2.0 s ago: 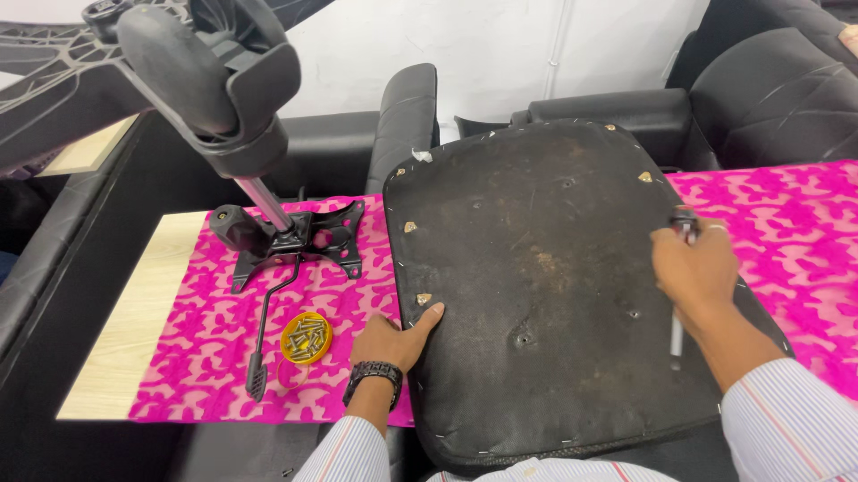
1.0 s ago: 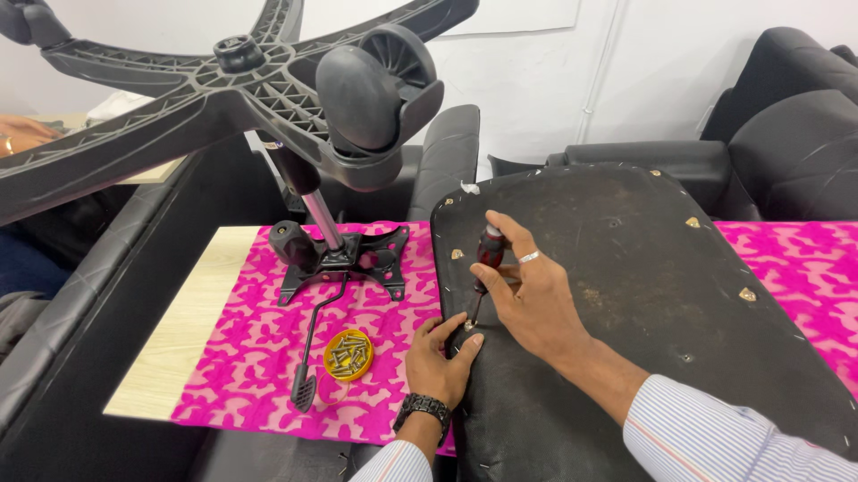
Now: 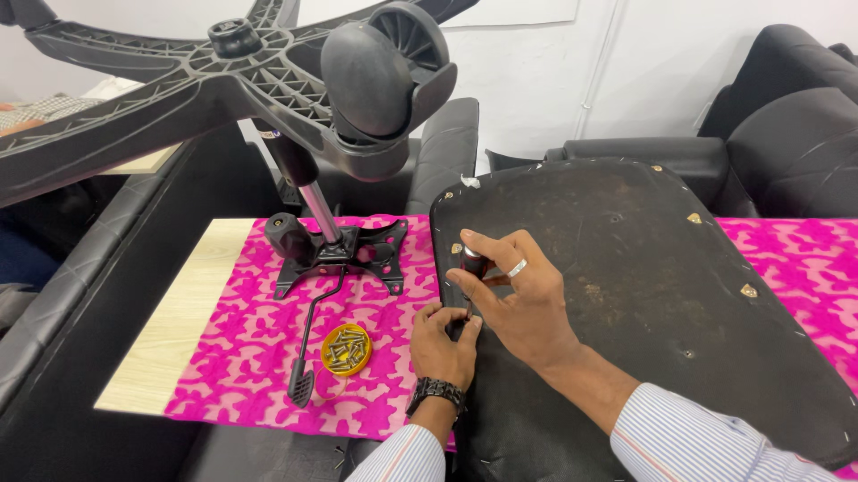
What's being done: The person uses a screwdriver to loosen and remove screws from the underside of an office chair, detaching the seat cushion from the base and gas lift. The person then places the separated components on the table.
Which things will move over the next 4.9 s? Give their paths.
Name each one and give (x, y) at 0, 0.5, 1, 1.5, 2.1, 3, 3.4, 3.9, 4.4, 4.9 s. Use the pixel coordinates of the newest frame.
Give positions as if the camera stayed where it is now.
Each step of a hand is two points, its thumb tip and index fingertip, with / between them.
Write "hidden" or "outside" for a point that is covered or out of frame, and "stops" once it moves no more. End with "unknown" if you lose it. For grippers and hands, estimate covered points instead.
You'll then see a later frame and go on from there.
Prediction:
red and black screwdriver: (472, 269) (460, 275) (470, 261) (474, 256) (467, 257) (458, 259) (456, 258) (449, 260) (454, 261) (455, 264)
right hand: (454, 276)/(462, 233) (449, 281)/(444, 242) (457, 269)/(459, 225) (463, 260)/(465, 213) (455, 257)/(455, 216) (449, 253)/(450, 213) (451, 252)/(449, 211) (443, 258)/(436, 219) (444, 257)/(444, 218) (440, 260)/(444, 224)

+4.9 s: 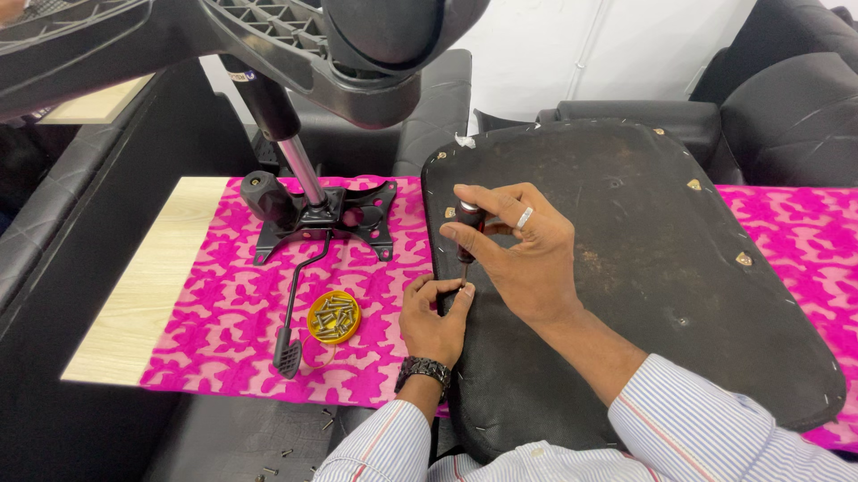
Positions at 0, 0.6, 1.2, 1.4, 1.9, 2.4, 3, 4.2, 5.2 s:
right hand: (451, 229)/(458, 189) (462, 231)/(470, 183) (467, 222)/(468, 179) (458, 229)/(463, 191) (460, 221)/(466, 178) (449, 229)/(451, 185) (469, 219)/(465, 174) (460, 225)/(465, 190) (471, 219)/(467, 174)

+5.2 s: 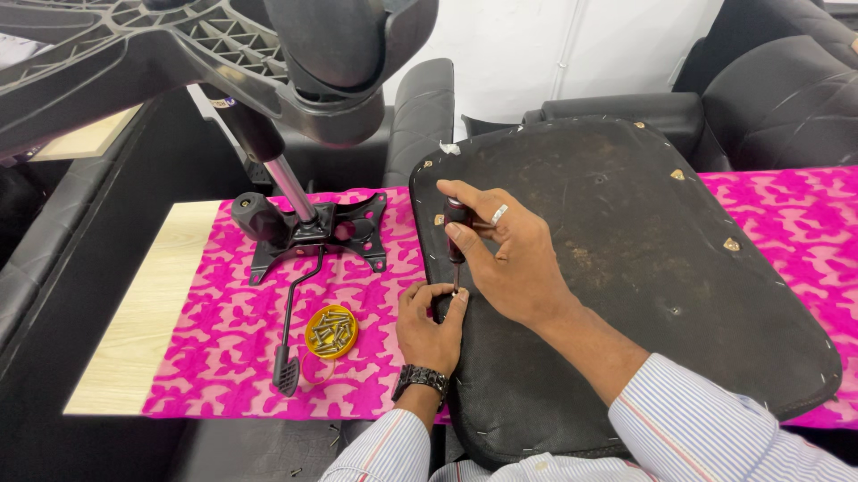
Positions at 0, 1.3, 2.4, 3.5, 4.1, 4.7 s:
right hand: (452, 228)/(444, 184) (442, 241)/(442, 202) (461, 223)/(463, 181) (446, 226)/(442, 185) (449, 229)/(444, 188) (453, 224)/(447, 178)

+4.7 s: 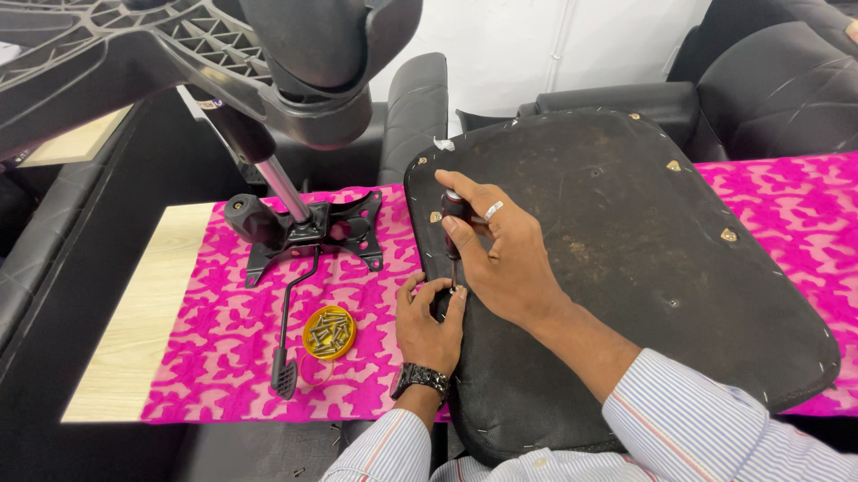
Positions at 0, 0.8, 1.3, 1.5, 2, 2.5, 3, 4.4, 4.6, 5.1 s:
right hand: (447, 220)/(440, 173) (443, 223)/(446, 187) (453, 224)/(451, 183) (432, 234)/(434, 195) (436, 234)/(447, 189) (445, 223)/(447, 180) (444, 227)/(444, 184) (425, 241)/(428, 196) (430, 229)/(429, 187) (426, 236)/(427, 193)

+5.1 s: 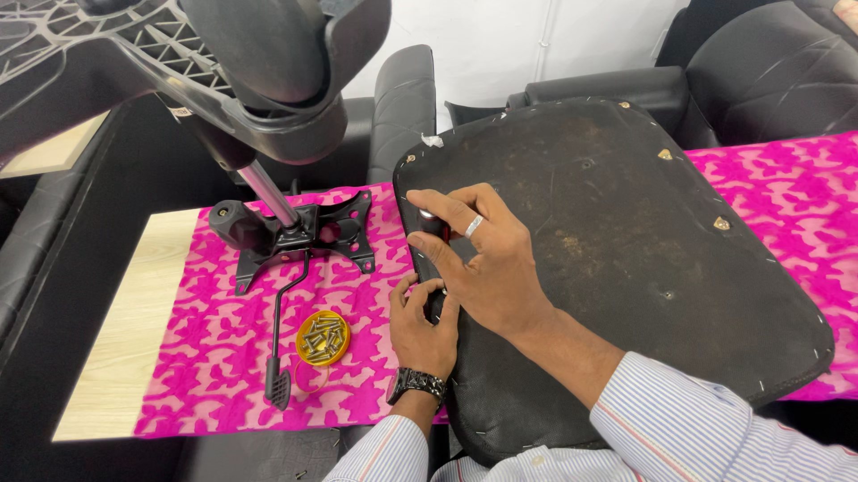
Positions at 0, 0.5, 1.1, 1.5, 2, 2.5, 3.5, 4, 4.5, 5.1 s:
right hand: (414, 239)/(414, 196) (419, 239)/(424, 193) (416, 244)/(417, 197) (421, 236)/(414, 193) (426, 231)/(422, 189) (425, 234)/(423, 187) (428, 228)/(422, 186) stops

